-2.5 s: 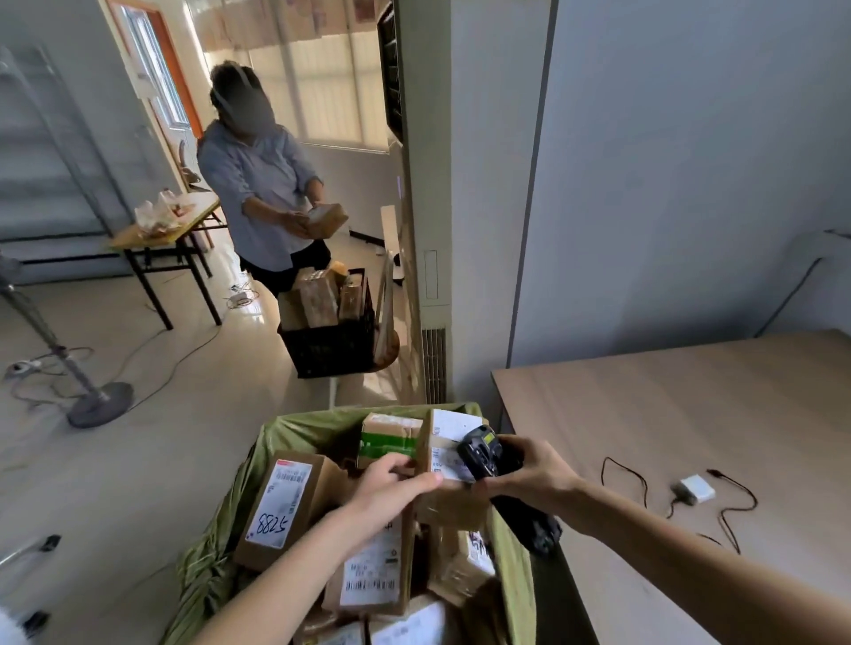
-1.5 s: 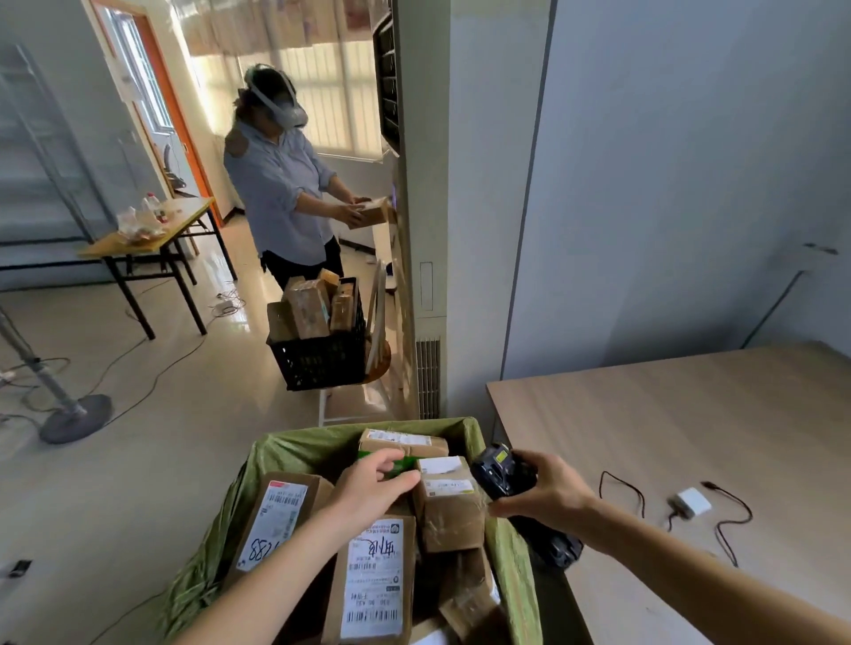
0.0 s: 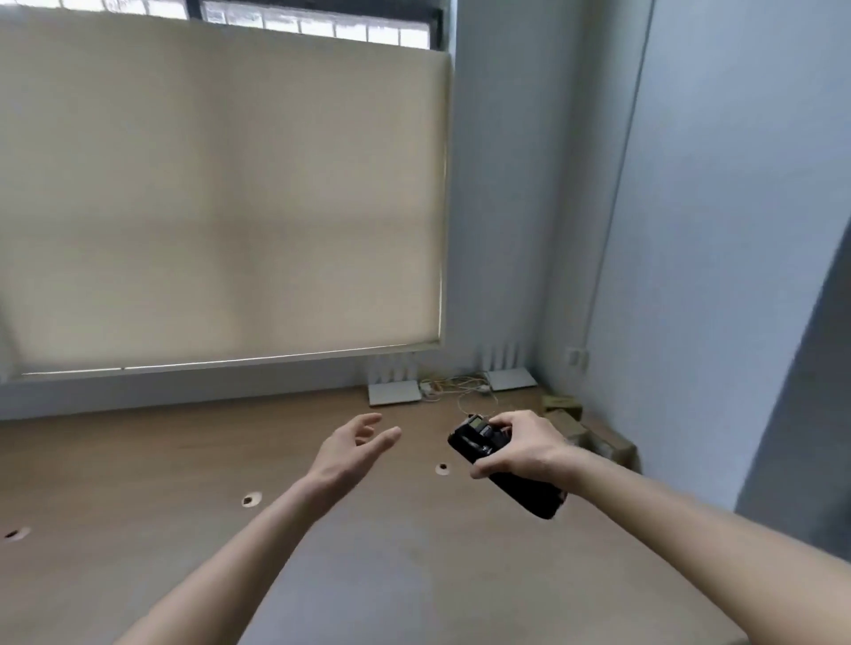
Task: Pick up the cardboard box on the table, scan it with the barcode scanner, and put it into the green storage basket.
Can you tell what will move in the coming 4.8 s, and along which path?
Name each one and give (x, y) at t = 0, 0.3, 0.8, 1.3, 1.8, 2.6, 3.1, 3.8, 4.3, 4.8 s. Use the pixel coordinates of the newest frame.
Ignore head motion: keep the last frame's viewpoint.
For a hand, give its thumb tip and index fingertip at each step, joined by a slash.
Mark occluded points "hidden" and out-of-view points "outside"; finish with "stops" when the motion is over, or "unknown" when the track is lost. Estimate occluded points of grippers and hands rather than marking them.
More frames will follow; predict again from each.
black barcode scanner: (507, 467) (634, 472) (641, 439) (604, 445) (588, 439) (585, 445) (567, 427) (554, 388) (564, 376) (553, 370)
cardboard box marked 3644: (565, 427) (565, 427) (565, 427) (565, 427) (565, 427) (556, 436) (531, 421) (506, 386) (496, 357) (487, 352)
left hand: (398, 429)/(385, 418) (528, 415)/(508, 408) (557, 395)/(542, 394) (546, 415)/(532, 414) (553, 410)/(539, 409) (536, 429)/(534, 422) (517, 413)/(514, 399) (500, 368)/(495, 356) (486, 345)/(482, 330) (475, 342)/(468, 327)
right hand: (469, 476)/(478, 435) (595, 471)/(606, 437) (609, 430)/(625, 416) (585, 440)/(596, 432) (573, 437)/(585, 427) (573, 444)/(579, 431) (554, 421)/(556, 417) (534, 388)/(535, 380) (552, 384)/(547, 368) (544, 379)/(538, 363)

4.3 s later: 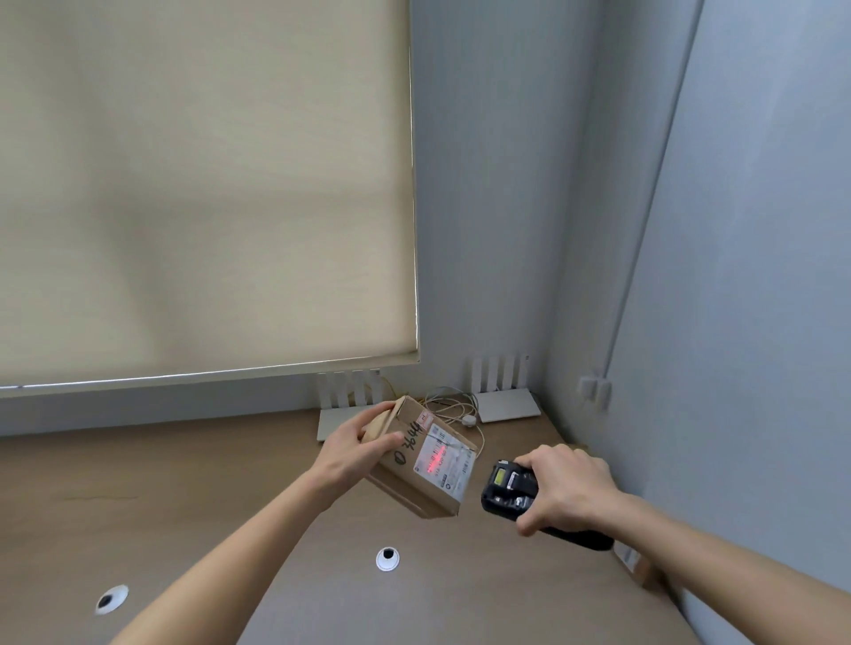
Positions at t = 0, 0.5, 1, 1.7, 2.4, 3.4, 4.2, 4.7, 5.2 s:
black barcode scanner: (543, 507) (517, 503) (334, 520) hidden hidden hidden hidden hidden outside
cardboard box marked 3644: (420, 456) (386, 465) (154, 531) hidden hidden hidden hidden hidden hidden
left hand: (401, 434)/(401, 402) (365, 445)/(361, 408) (115, 512)/(119, 459) unknown
right hand: (516, 525)/(515, 480) (496, 529)/(493, 480) (309, 560)/(313, 501) unknown

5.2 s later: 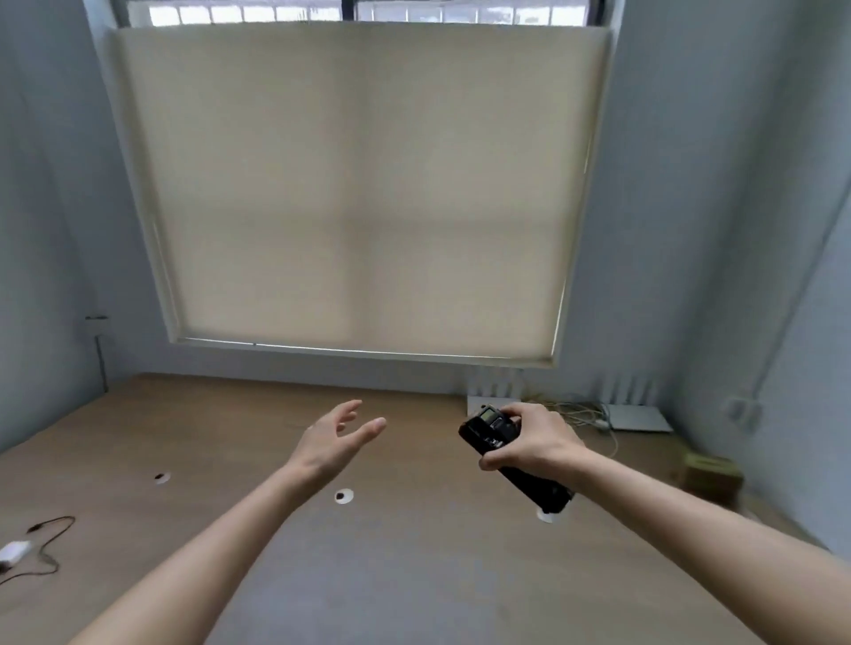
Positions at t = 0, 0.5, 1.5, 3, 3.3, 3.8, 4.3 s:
black barcode scanner: (516, 460) (687, 476) (818, 569) (752, 541) (680, 509) (667, 455) (647, 458)
long cardboard box with orange tape: hidden (786, 529) (786, 529) (696, 484) (632, 437) (565, 387) (546, 386)
left hand: (382, 422)/(363, 403) (568, 411)/(549, 399) (714, 490)/(697, 486) (673, 471)/(655, 458) (610, 423)/(598, 409) (544, 363)/(525, 353) (523, 359)/(501, 350)
right hand: (479, 467)/(488, 420) (640, 467)/(661, 436) (788, 558)/(812, 547) (724, 528)/(738, 512) (654, 505)/(662, 485) (639, 461)/(635, 435) (623, 468)/(621, 443)

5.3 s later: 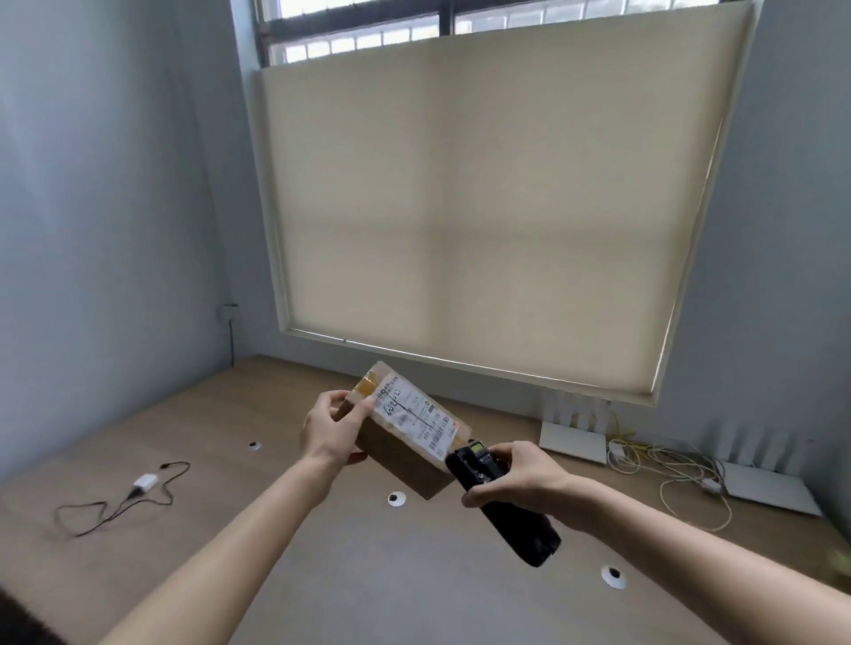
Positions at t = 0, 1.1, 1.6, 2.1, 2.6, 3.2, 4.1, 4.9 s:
black barcode scanner: (503, 503) outside outside outside outside outside outside outside
long cardboard box with orange tape: (406, 430) outside outside outside outside hidden hidden hidden
left hand: (371, 397)/(356, 397) outside outside outside outside outside (612, 596)/(596, 549) (767, 565)/(749, 547)
right hand: (467, 508)/(475, 486) outside outside outside outside outside/(3, 522) outside outside

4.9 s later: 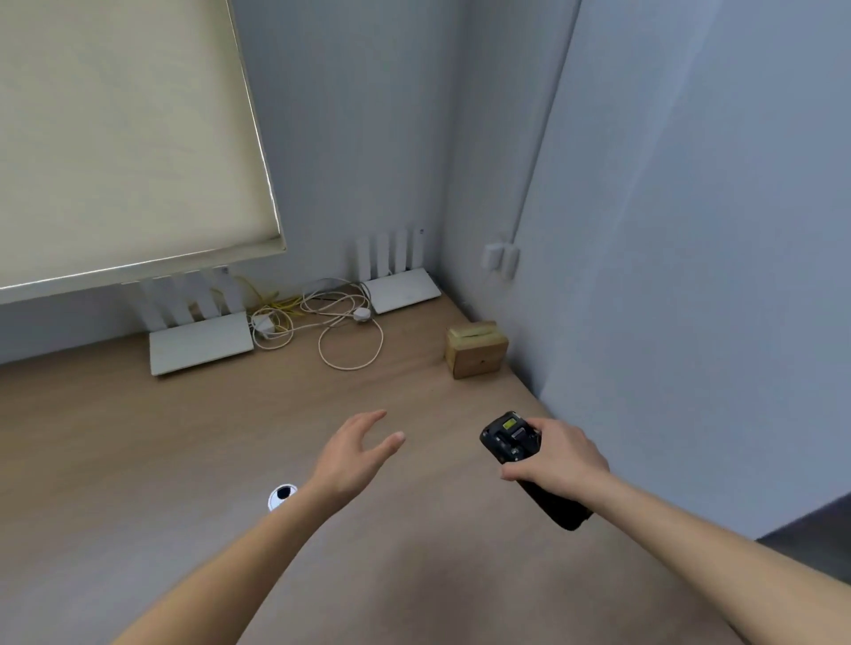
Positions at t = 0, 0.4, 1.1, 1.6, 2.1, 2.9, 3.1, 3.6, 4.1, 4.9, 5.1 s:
black barcode scanner: (535, 469) (532, 376) (507, 347) (505, 366) (485, 440) (544, 405) (564, 395) (569, 400) (556, 369) (391, 444) outside
cardboard box with yellowish tape: (476, 348) (476, 348) (470, 352) (462, 365) (416, 409) (330, 363) (305, 347) (303, 339) (298, 338) outside hidden
left hand: (401, 434)/(386, 410) (444, 364)/(428, 360) (458, 347)/(443, 337) (435, 341)/(430, 355) (380, 386)/(380, 379) (271, 366)/(277, 306) (225, 338)/(242, 269) (228, 330)/(243, 249) (229, 330)/(238, 257) outside unknown
right hand: (495, 474)/(510, 444) (509, 379)/(516, 362) (487, 345)/(497, 329) (484, 359)/(498, 339) (454, 442)/(471, 387) (482, 455)/(463, 365) (498, 444)/(480, 360) (500, 464)/(470, 353) (504, 430)/(464, 320) (312, 544)/(282, 398) outside

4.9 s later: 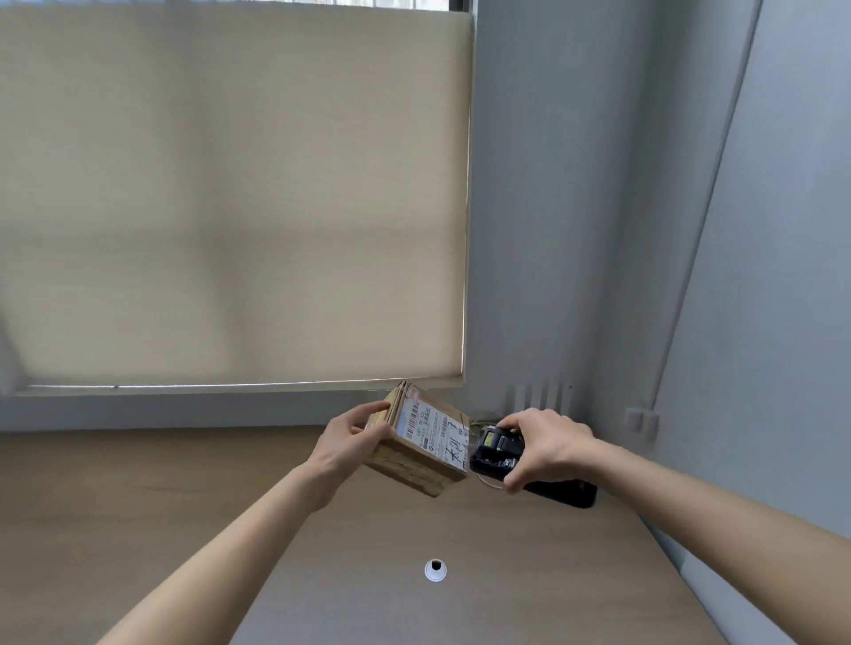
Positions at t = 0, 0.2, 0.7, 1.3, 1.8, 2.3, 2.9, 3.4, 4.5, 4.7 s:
black barcode scanner: (532, 468) (415, 481) outside hidden hidden hidden hidden hidden outside (37, 599)
cardboard box with yellowish tape: (418, 439) (305, 454) outside hidden hidden hidden hidden hidden hidden hidden
left hand: (393, 431)/(395, 404) (264, 456)/(272, 422) outside unknown
right hand: (502, 489)/(493, 444) (380, 497)/(389, 465) outside unknown

